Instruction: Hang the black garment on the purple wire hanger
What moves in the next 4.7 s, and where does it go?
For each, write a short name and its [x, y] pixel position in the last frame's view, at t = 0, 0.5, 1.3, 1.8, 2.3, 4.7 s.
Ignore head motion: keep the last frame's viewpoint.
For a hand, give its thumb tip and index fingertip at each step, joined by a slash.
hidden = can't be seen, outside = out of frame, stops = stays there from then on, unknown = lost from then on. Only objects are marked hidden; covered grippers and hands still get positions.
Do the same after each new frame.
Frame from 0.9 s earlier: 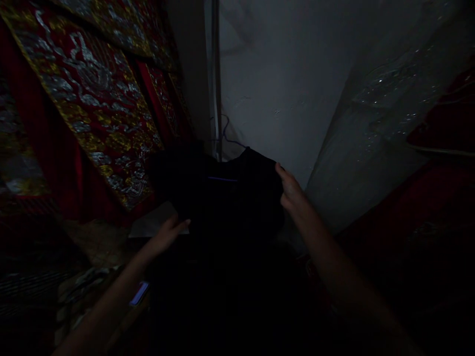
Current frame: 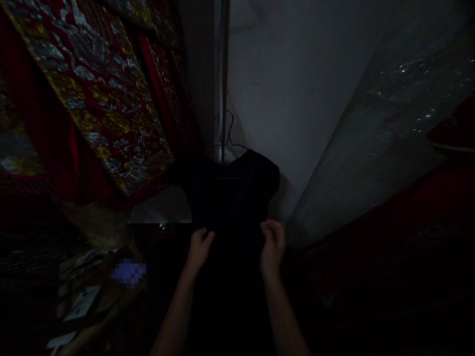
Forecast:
black garment: [232, 242] [219, 245] [223, 238] [224, 242] [225, 247] [247, 285]
left hand: [217, 230]/[212, 241] [213, 235]/[213, 243] [221, 245]/[224, 245] [221, 235]/[223, 234] [228, 165]/[229, 168] [237, 256]/[244, 256]
right hand: [266, 222]/[266, 221] [222, 239]/[222, 250] [223, 229]/[222, 238] [230, 156]/[228, 164] [231, 166]/[229, 177] [257, 237]/[254, 243]

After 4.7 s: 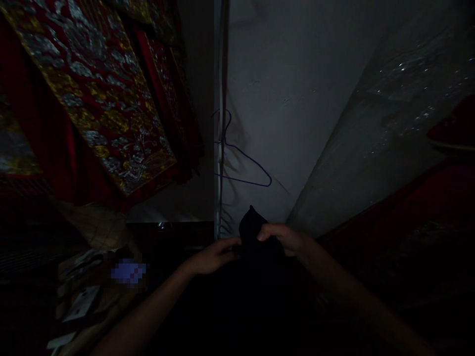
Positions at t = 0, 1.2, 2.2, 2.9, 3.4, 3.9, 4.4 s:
black garment: [249, 282] [232, 261] [234, 243] [234, 231] [247, 220] [216, 270] [208, 233]
purple wire hanger: [229, 160] [229, 160] [229, 160] [225, 141] [252, 112] [189, 205] [197, 144]
left hand: [238, 253]/[245, 253] [190, 200]/[184, 208] [187, 158]/[195, 154] [187, 155]/[190, 158] [199, 142]/[206, 143] [179, 224]/[182, 233] [149, 165]/[140, 150]
right hand: [258, 235]/[255, 240] [264, 172]/[272, 182] [282, 165]/[282, 170] [276, 168]/[259, 180] [305, 172]/[298, 161] [257, 214]/[248, 199] [258, 144]/[254, 153]

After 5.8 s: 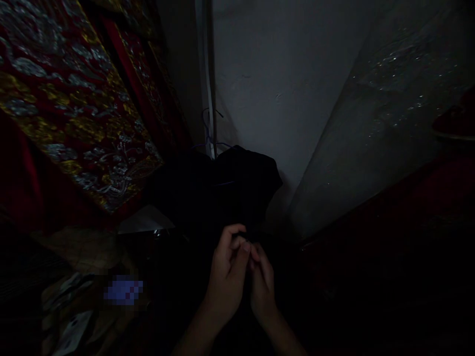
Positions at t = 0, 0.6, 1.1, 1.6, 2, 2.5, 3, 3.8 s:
black garment: [219, 232] [228, 224] [224, 226] [226, 216] [224, 217] [222, 222] [245, 219] [217, 265]
left hand: [249, 240]/[246, 234] [223, 182]/[199, 187] [242, 176]/[223, 184] [228, 185]/[211, 197] [225, 179]/[212, 189] [227, 181]/[211, 179] [226, 181]/[213, 168] [161, 228]/[162, 216]
right hand: [251, 255]/[244, 254] [236, 256]/[236, 265] [255, 261]/[253, 267] unknown

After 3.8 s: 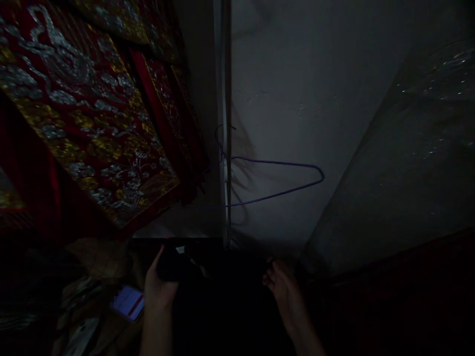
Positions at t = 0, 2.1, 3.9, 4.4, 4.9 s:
black garment: [221, 302] [213, 283] [216, 271] [213, 264] [222, 266]
left hand: [167, 245]/[169, 233] [186, 229]/[173, 252] [168, 189]/[170, 184] unknown
right hand: [275, 261]/[271, 260] [250, 203]/[240, 195] [264, 194]/[264, 197] [255, 204]/[258, 209] [263, 192]/[266, 195]

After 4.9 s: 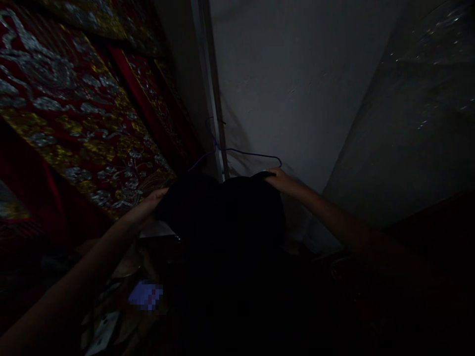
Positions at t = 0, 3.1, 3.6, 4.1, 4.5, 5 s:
black garment: [226, 252] [147, 240] [191, 258] [214, 231] [219, 248] [225, 250]
purple wire hanger: [224, 160] hidden [222, 184] [230, 146] [227, 157] [227, 157]
right hand: [261, 179]/[264, 182] [231, 198]/[227, 137] [289, 213]/[269, 175] [283, 181]/[278, 150] [249, 222]/[249, 191] [253, 233]/[254, 239]

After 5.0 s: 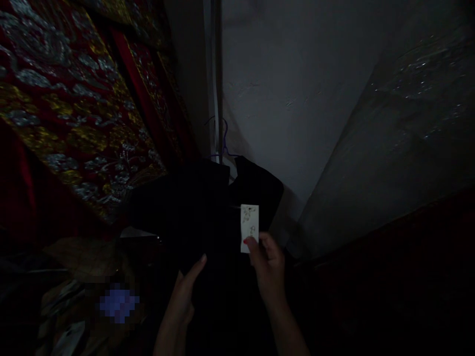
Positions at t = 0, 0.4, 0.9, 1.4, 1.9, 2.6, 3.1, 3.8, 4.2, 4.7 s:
black garment: [215, 252] [210, 255] [220, 252] [219, 253] [218, 254] [224, 254] [222, 251] [231, 248] [225, 248] [221, 247]
left hand: [203, 254]/[195, 249] [194, 253]/[189, 248] [229, 274]/[218, 260] [229, 271]/[230, 264] [231, 273]/[233, 270] [230, 275]/[230, 275] [232, 264]/[232, 271] [218, 170]/[220, 172] [221, 174]/[222, 175] [186, 165]/[190, 163]
right hand: [246, 236]/[246, 242] [224, 252]/[221, 270] [219, 287]/[222, 256] [232, 267]/[236, 271] [237, 262]/[241, 270] [230, 270]/[231, 288] [233, 177]/[232, 187] [230, 186]/[231, 199] [231, 187]/[230, 199] [225, 197]/[227, 203]

